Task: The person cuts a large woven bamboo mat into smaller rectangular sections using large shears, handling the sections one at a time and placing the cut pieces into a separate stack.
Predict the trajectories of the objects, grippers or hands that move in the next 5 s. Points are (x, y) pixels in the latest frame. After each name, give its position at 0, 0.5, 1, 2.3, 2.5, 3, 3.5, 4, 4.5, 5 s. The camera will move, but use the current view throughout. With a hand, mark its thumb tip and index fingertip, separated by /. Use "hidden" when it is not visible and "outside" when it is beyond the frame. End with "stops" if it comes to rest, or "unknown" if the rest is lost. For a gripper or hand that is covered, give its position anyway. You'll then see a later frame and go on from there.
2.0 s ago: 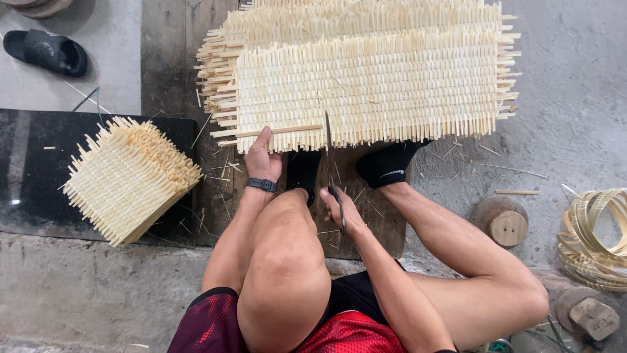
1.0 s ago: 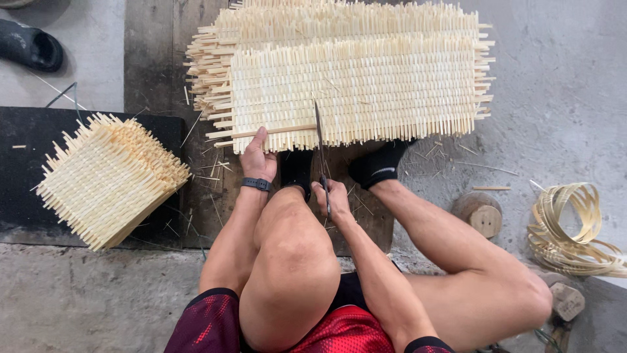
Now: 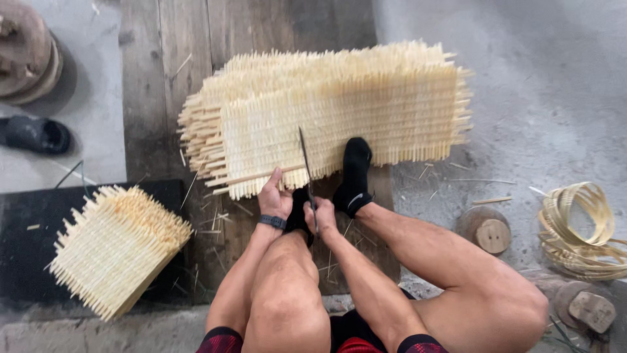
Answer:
large black shears: (310, 184) (307, 170) (306, 150) (307, 132) (304, 136) (242, 180) (293, 139) (321, 138) (472, 146) outside
thin bamboo measuring stick: (266, 175) (264, 175) (263, 173) (269, 178) (264, 180) (214, 196) (262, 144) (287, 120) (438, 63) outside
long woven bamboo mat: (339, 132) (345, 130) (343, 126) (356, 120) (354, 119) (378, 101) stops
square woven bamboo piece: hidden hidden hidden hidden hidden (229, 128) (103, 239) (132, 230) (110, 233) (110, 233)
left hand: (278, 171)/(278, 169) (273, 173)/(276, 170) (272, 171)/(276, 167) (274, 173)/(278, 168) (270, 175)/(273, 170) (249, 195)/(252, 186) (98, 287)/(77, 274) (117, 263)/(91, 265) (124, 225)/(79, 217) (312, 142)/(292, 123)
right hand: (307, 203)/(309, 208) (302, 189)/(306, 196) (302, 171)/(307, 186) (304, 152)/(302, 164) (301, 156)/(307, 166) (261, 205)/(265, 187) (275, 181)/(281, 176) (293, 161)/(299, 158) (429, 134)/(445, 131) (564, 213)/(577, 213)

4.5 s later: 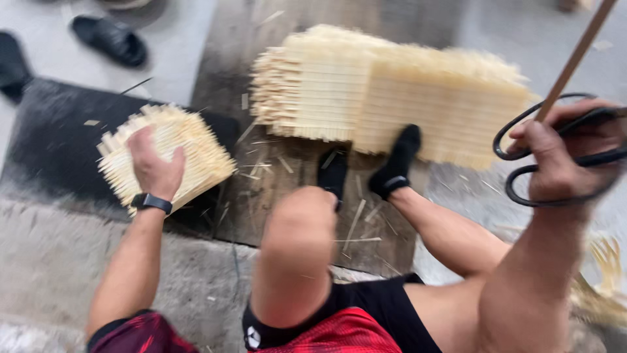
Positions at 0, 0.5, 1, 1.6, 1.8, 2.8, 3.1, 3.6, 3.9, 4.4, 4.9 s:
large black shears: (578, 147) outside outside outside outside (329, 104) (332, 100) (330, 101) (441, 108) outside (559, 340)
thin bamboo measuring stick: (573, 61) outside outside outside (554, 110) (303, 132) (303, 133) (309, 135) (317, 145) (303, 147) (325, 134)
long woven bamboo mat: (441, 108) (441, 108) (436, 112) (443, 79) (357, 106) (350, 115) (351, 116) (356, 121) (365, 126) (347, 131) (369, 120)
left hand: (179, 148)/(146, 124) (369, 130)/(354, 108) (373, 129)/(363, 120) (352, 82)/(354, 58) (296, 112)/(295, 99) (289, 137)/(287, 122) (288, 139)/(286, 125) (291, 133)/(290, 126) (297, 141)/(295, 134) (286, 146)/(292, 130) (306, 131)/(305, 117)
right hand: (533, 129)/(553, 128) outside outside outside (558, 194)/(582, 179) (336, 133)/(339, 130) (334, 134)/(337, 129) (338, 131)/(340, 128) (453, 143)/(466, 134) outside (527, 242)/(538, 239)

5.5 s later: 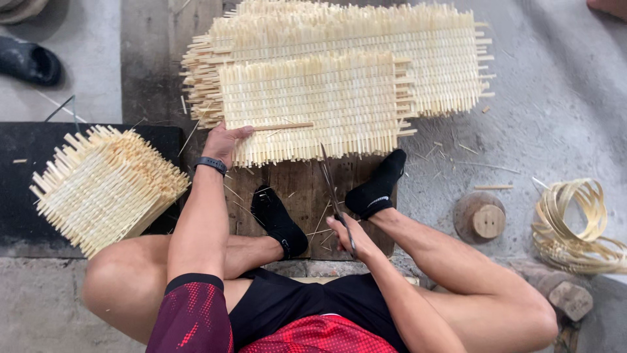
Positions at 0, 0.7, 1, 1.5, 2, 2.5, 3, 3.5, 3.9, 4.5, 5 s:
large black shears: (336, 204) (322, 184) (320, 183) (324, 186) (325, 186) (322, 186) (326, 177) (326, 158) (323, 156) (325, 146) (322, 112)
thin bamboo measuring stick: (272, 127) (272, 129) (269, 129) (273, 135) (303, 198) (290, 185) (287, 183) (288, 187) (289, 189) (292, 189) (298, 192)
long woven bamboo mat: (312, 108) (311, 112) (306, 116) (312, 128) (314, 122) (312, 117) (323, 117) (326, 122) (328, 124) (331, 126) (334, 123)
left hand: (250, 128)/(245, 117) (250, 131)/(246, 118) (248, 133)/(245, 122) (295, 143)/(286, 124) (302, 156)/(297, 167) (292, 153)/(292, 157) (294, 155)/(296, 158) (294, 160)/(295, 163) (294, 161)/(295, 162) (295, 161)/(298, 162) (301, 162)/(302, 163)
right hand: (329, 219)/(334, 227) (312, 197)/(319, 209) (315, 200)/(319, 207) (317, 197)/(321, 205) (318, 199)/(322, 206) (312, 197)/(317, 202) (313, 189)/(317, 196) (312, 177)/(313, 181) (313, 174)/(317, 182) (316, 168)/(314, 179) (323, 139)/(313, 147)

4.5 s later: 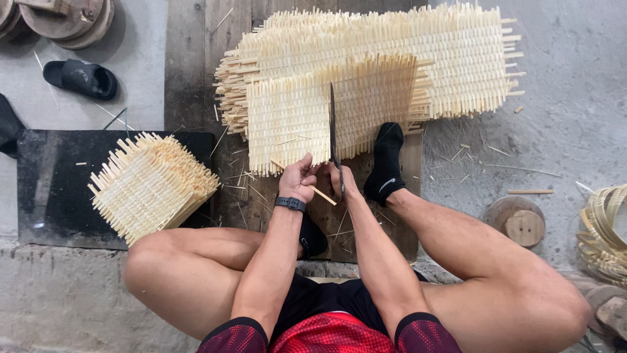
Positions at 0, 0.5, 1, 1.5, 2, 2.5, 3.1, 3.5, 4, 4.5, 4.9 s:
large black shears: (334, 141) (332, 110) (333, 109) (329, 134) (308, 180) stops
thin bamboo measuring stick: (304, 182) (308, 183) (308, 183) (303, 179) (300, 180) (300, 162) (300, 140) (300, 124) (81, 182) (197, 232) (221, 233)
long woven bamboo mat: (331, 115) (331, 110) (335, 112) (376, 109) (376, 109) (376, 109) (403, 89) (422, 109) hidden hidden hidden
square woven bamboo piece: hidden hidden hidden (273, 120) (277, 103) (375, 100) (359, 115) (363, 104) (135, 95) (147, 201) (165, 200)
left hand: (308, 156)/(310, 158) (311, 155)/(312, 156) (309, 155)/(311, 156) (297, 148)/(298, 152) (311, 156)/(309, 162) (332, 179)/(332, 179) (330, 140)/(318, 136) (320, 130)/(319, 121) (104, 150)/(99, 139) (180, 211)/(184, 211) (196, 208)/(202, 207)
right hand: (329, 165)/(328, 176) (338, 139)/(329, 147) (330, 129)/(335, 144) (326, 161)/(338, 162) (349, 148)/(348, 172) (413, 125)/(412, 115) (392, 129)/(394, 126) (409, 134)/(404, 130) (399, 144)/(400, 141) (412, 156)/(419, 155) (414, 158)/(420, 157)

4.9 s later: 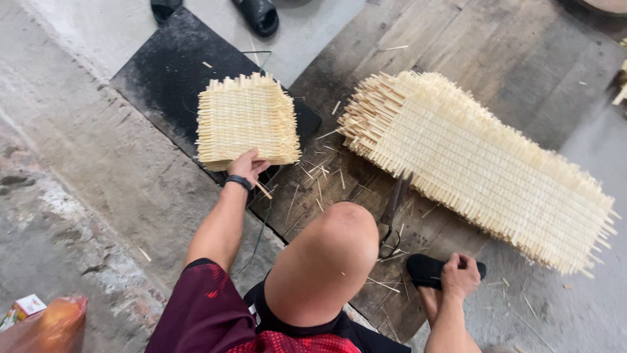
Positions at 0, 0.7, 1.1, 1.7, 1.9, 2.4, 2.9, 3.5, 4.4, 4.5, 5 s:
thin bamboo measuring stick: (256, 181) (406, 175) (389, 188) (436, 221) (447, 216) (479, 223) (544, 237) (517, 230) (516, 226) (514, 225) (509, 221)
square woven bamboo piece: (241, 120) (232, 107) stops
long woven bamboo mat: (488, 172) (488, 172) (488, 172) (481, 147) (495, 148) (501, 119) (495, 163) (468, 157) (475, 158) stops
left hand: (256, 146)/(258, 148) (404, 184)/(401, 159) (372, 147)/(362, 145) (400, 133)/(398, 127) (433, 138)/(427, 122) (448, 123)/(454, 118) (384, 129)/(380, 123) (378, 139)/(358, 133) (362, 139)/(356, 135) (362, 136)/(356, 131) (378, 125)/(375, 123)
right hand: (456, 253)/(459, 255) (395, 193)/(397, 191) (385, 192)/(394, 197) (423, 217)/(413, 222) (434, 210)/(418, 215) (510, 216)/(473, 200) (534, 209)/(527, 202) (507, 203)/(501, 198) (504, 201)/(496, 202) (503, 200)/(494, 202) (497, 196)/(491, 202)

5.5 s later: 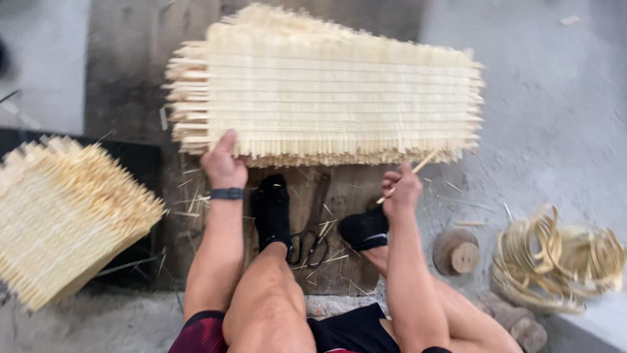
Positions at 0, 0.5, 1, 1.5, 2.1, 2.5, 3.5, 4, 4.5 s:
large black shears: (313, 224) (313, 224) (313, 224) (313, 224) (311, 231) (327, 251) (311, 179) stops
thin bamboo measuring stick: (409, 175) (328, 152) (256, 141) (260, 144) (257, 138) stops
left hand: (233, 135)/(223, 129) (253, 138)/(256, 132) (255, 146)/(253, 137) (258, 141)/(252, 137) (251, 136)/(250, 134) (251, 133)/(250, 130) (254, 136)/(253, 133) (282, 135)/(285, 133) (281, 137)/(283, 137)
right hand: (408, 163)/(401, 170) (343, 173)/(342, 155) (277, 146)/(268, 136) (297, 154)/(296, 145) (304, 256)/(324, 244) (317, 266)/(315, 274) (301, 199)/(306, 211) (299, 198)/(304, 210) (297, 198)/(300, 209)

